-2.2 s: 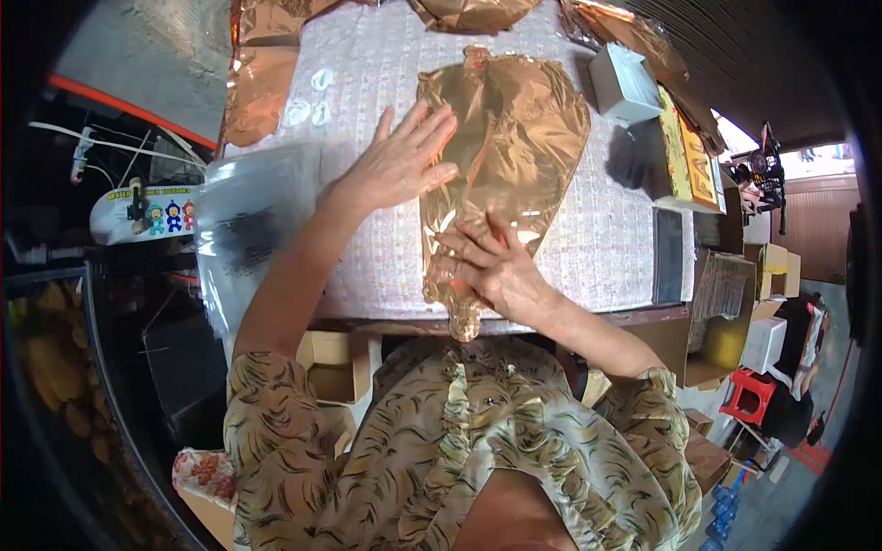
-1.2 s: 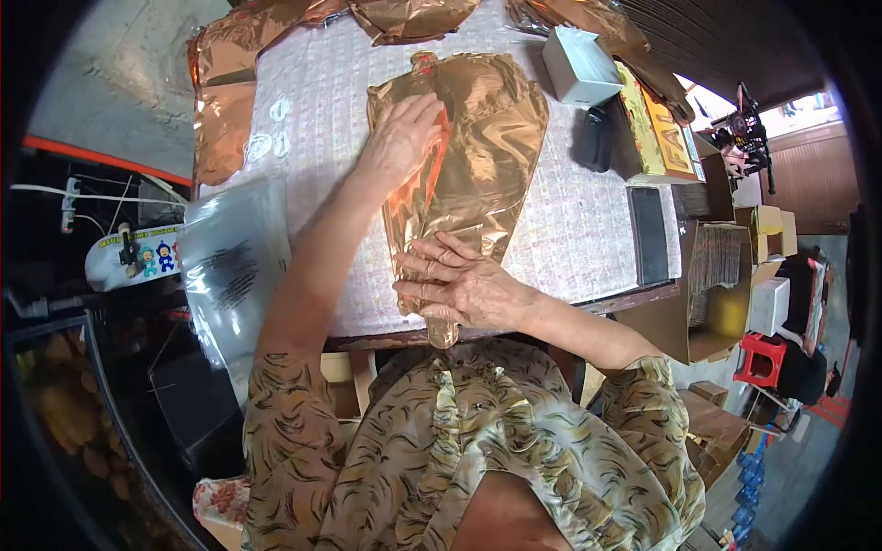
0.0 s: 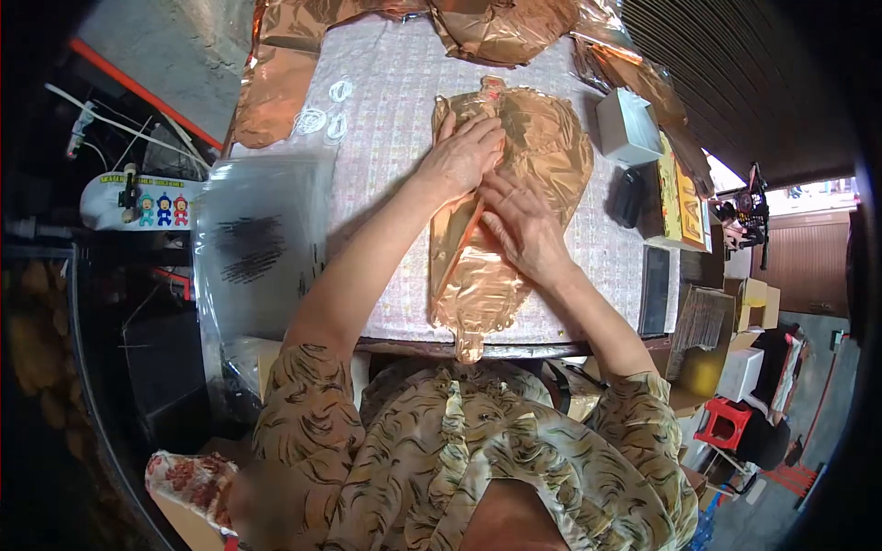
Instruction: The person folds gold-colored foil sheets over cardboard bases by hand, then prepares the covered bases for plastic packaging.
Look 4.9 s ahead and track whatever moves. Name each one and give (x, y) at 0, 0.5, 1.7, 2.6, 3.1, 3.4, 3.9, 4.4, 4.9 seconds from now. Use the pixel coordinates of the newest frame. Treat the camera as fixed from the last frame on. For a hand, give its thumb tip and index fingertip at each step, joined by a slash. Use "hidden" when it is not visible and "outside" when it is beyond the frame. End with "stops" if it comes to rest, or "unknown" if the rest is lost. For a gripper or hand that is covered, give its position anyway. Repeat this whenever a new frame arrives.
left hand: (492, 156)/(498, 132) (496, 157)/(501, 133) (475, 133)/(483, 104) (500, 160)/(505, 131) (500, 159)/(507, 136) (501, 160)/(507, 137) (501, 159)/(501, 135) (501, 163)/(495, 145) (504, 158)/(502, 136)
right hand: (493, 211)/(491, 182) (442, 314)/(418, 268) (446, 329)/(422, 282) (570, 138)/(587, 141) (559, 115)/(574, 126) (555, 97)/(571, 104) (545, 145)/(534, 125) (532, 167)/(520, 140) (541, 174)/(530, 142)

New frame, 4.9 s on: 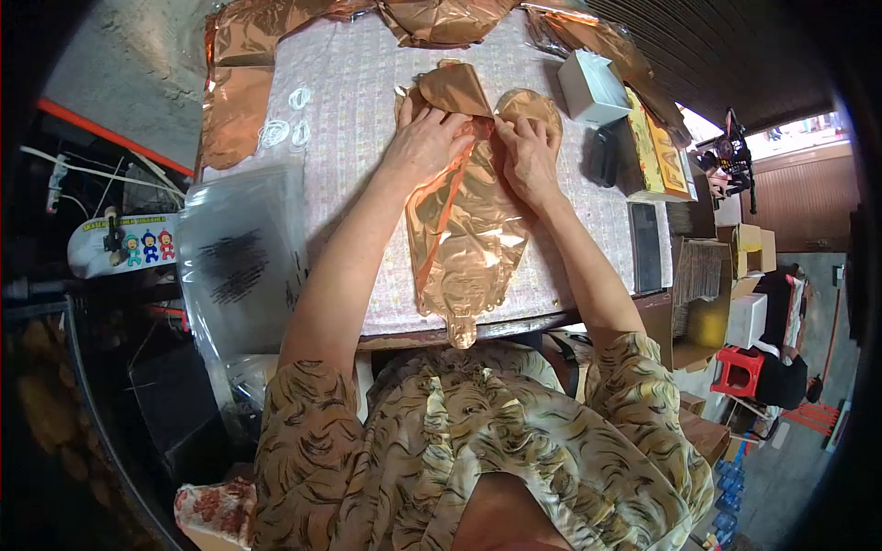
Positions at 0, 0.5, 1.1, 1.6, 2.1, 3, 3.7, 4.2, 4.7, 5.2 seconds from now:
left hand: (469, 136)/(464, 115) (471, 139)/(461, 121) (467, 132)/(448, 114) (476, 114)/(480, 102) (477, 110)/(469, 73) (471, 131)/(475, 99) (472, 139)/(468, 103) (473, 134)/(475, 101) stops
right hand: (510, 146)/(494, 117) (499, 148)/(482, 120) (505, 147)/(479, 123) (503, 144)/(479, 123) (495, 146)/(476, 124) (498, 146)/(479, 127) (458, 326)/(418, 297) (444, 276)/(428, 223) (537, 167)/(556, 162) (536, 139)/(549, 141)

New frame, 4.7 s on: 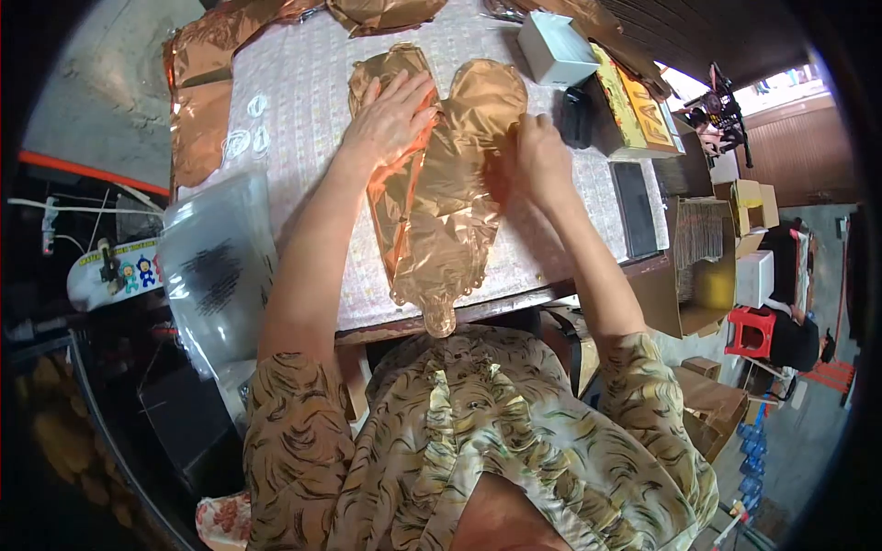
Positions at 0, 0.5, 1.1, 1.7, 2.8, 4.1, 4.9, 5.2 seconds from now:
gold foil sheet: (438, 182) (435, 179) (428, 184) (421, 187) (419, 192) (422, 191) (421, 189) (415, 190)
left hand: (431, 112)/(431, 79) (427, 107)/(429, 79) (421, 119)/(431, 85) (420, 109)/(430, 80) (420, 122)/(419, 82) (423, 131)/(426, 85) (421, 112)/(433, 82) (403, 99)/(410, 71)
right hand: (501, 136)/(523, 128) (496, 107)/(511, 108) (448, 145)/(460, 109) (431, 136)/(437, 100) (451, 215)/(458, 204) (446, 152)/(474, 120) (403, 171)/(431, 129) (402, 170)/(432, 127)

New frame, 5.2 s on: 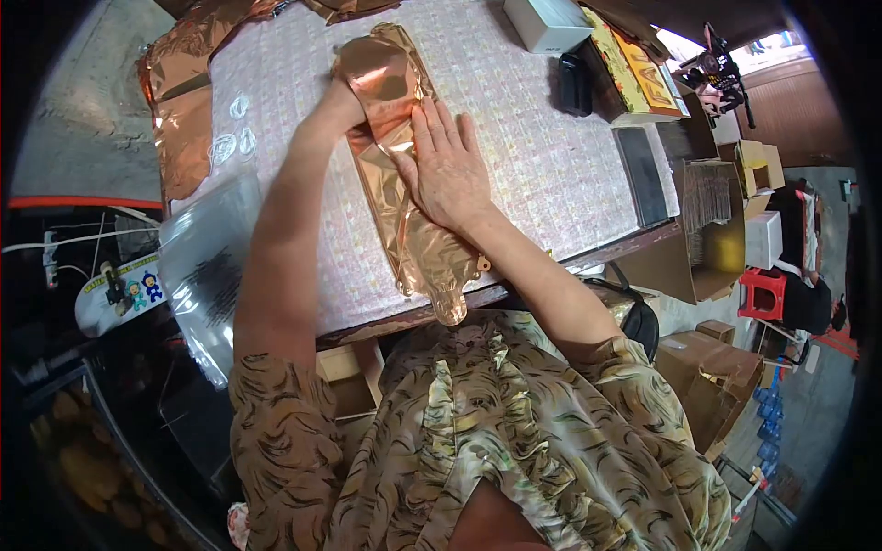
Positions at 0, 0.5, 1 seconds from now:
left hand: (390, 81)/(393, 51) (433, 73)/(415, 61) (431, 76)/(412, 47)
right hand: (396, 155)/(423, 107) (397, 156)/(422, 107) (391, 165)/(404, 114)

